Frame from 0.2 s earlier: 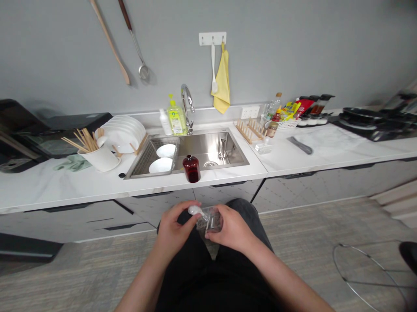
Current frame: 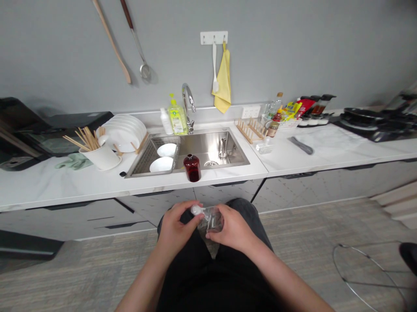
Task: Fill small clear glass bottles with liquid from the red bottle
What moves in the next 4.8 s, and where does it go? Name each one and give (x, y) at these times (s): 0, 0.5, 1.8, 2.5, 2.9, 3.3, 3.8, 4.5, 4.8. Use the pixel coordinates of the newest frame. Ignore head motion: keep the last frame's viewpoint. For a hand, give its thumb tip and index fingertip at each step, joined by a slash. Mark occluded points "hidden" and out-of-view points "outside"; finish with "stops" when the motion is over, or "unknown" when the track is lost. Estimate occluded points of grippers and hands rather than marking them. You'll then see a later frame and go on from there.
small clear square glass bottle: (212, 220) (212, 219) (229, 181) (232, 182) (240, 190) (243, 200) (220, 152) (204, 144) (203, 144)
white pump dispenser top: (197, 211) (196, 210) (97, 188) (105, 183) stops
red bottle: (192, 168) (192, 168) (192, 168) (192, 168) (192, 168) (192, 168) (187, 141) stops
left hand: (200, 214)/(199, 205) (199, 213)/(196, 199) (108, 181)/(103, 183) (122, 179)/(115, 175) (178, 177)/(168, 165) (201, 174)/(189, 162) (194, 150)/(186, 137) stops
right hand: (209, 235)/(214, 219) (210, 234)/(214, 217) (222, 186)/(227, 178) (224, 186)/(230, 178) (234, 197)/(237, 185) (239, 210)/(241, 195) (216, 161)/(220, 148) (202, 150)/(203, 143) (202, 151)/(203, 142)

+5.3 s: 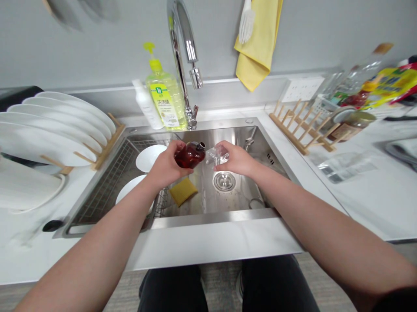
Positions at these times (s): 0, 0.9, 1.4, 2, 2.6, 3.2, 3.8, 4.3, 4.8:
left hand: (193, 171)/(186, 148) (191, 169)/(189, 146) (187, 167)/(191, 145) (182, 162)/(190, 143) (179, 161)/(191, 143) (177, 161)/(191, 143) (177, 161)/(193, 141) stops

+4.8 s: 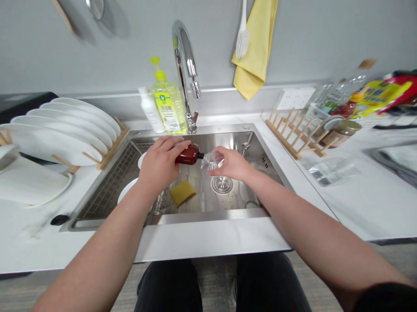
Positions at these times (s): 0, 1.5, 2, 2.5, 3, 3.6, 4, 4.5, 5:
small clear square glass bottle: (213, 160) (215, 155) (217, 153) (218, 152) (222, 150) (220, 149) (223, 146) stops
red bottle: (187, 153) (185, 145) (187, 140) (188, 136) (191, 131) (194, 127) (201, 120) (206, 116) (214, 112)
left hand: (175, 161)/(192, 142) (170, 150)/(191, 131) (170, 148)/(194, 124) (169, 143)/(196, 120) (170, 140)/(199, 115) (175, 133)/(207, 110) (184, 126)/(216, 103) (184, 118)/(221, 100) (191, 113)/(232, 99)
right hand: (208, 174)/(213, 160) (207, 169)/(212, 148) (208, 168)/(213, 145) (209, 166)/(215, 143) (210, 164)/(216, 141) (209, 162)/(217, 139) (212, 159)/(222, 135) (214, 157)/(225, 134) (214, 156)/(225, 132)

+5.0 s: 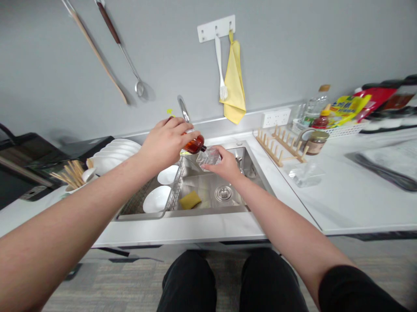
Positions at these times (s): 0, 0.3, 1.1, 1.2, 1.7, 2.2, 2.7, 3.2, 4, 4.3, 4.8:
red bottle: (194, 141) (195, 140) (197, 140) (197, 140) (198, 139) (200, 139) (201, 139) (197, 141) (186, 157) (189, 163) (190, 164)
left hand: (181, 143)/(203, 134) (185, 143)/(205, 134) (191, 144)/(208, 134) (191, 144)/(208, 135) (193, 143)/(212, 136) (192, 138)/(211, 137) (197, 143)/(214, 138) (190, 144)/(209, 134) (193, 169)/(185, 150) (195, 172)/(188, 156) (194, 172)/(188, 157)

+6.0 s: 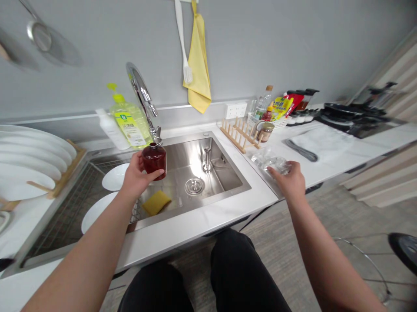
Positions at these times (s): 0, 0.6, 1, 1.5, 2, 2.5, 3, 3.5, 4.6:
red bottle: (154, 161) (159, 178) (180, 211) (188, 209) (187, 214) (186, 214) (188, 212) (187, 214) (188, 219)
black bottle cap: (5, 264) (5, 264) (5, 264) (5, 264) (5, 264) (5, 264) (5, 264) outside (175, 215)
left hand: (164, 170)/(149, 153) (169, 189)/(154, 164) (191, 232)/(175, 194) (36, 263)/(33, 246) outside outside outside outside/(11, 250) (184, 221)/(180, 210)
right hand: (268, 168)/(287, 164) (277, 180)/(290, 169) (177, 253)/(176, 197) (181, 237)/(183, 197) (184, 243)/(180, 203) (184, 245)/(180, 203) (184, 244)/(181, 200) (184, 245)/(180, 202) (184, 248)/(179, 207)

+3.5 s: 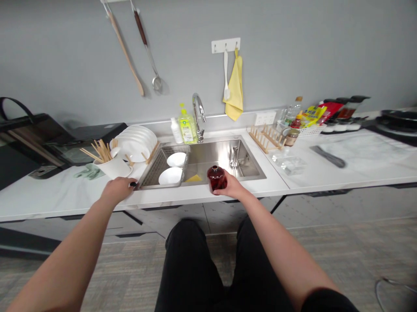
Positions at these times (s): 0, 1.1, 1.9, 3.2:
black bottle cap: (133, 185) (212, 170) stops
left hand: (134, 187)/(136, 181) (217, 172)/(215, 169) (220, 171)/(213, 168) (218, 172)/(214, 162)

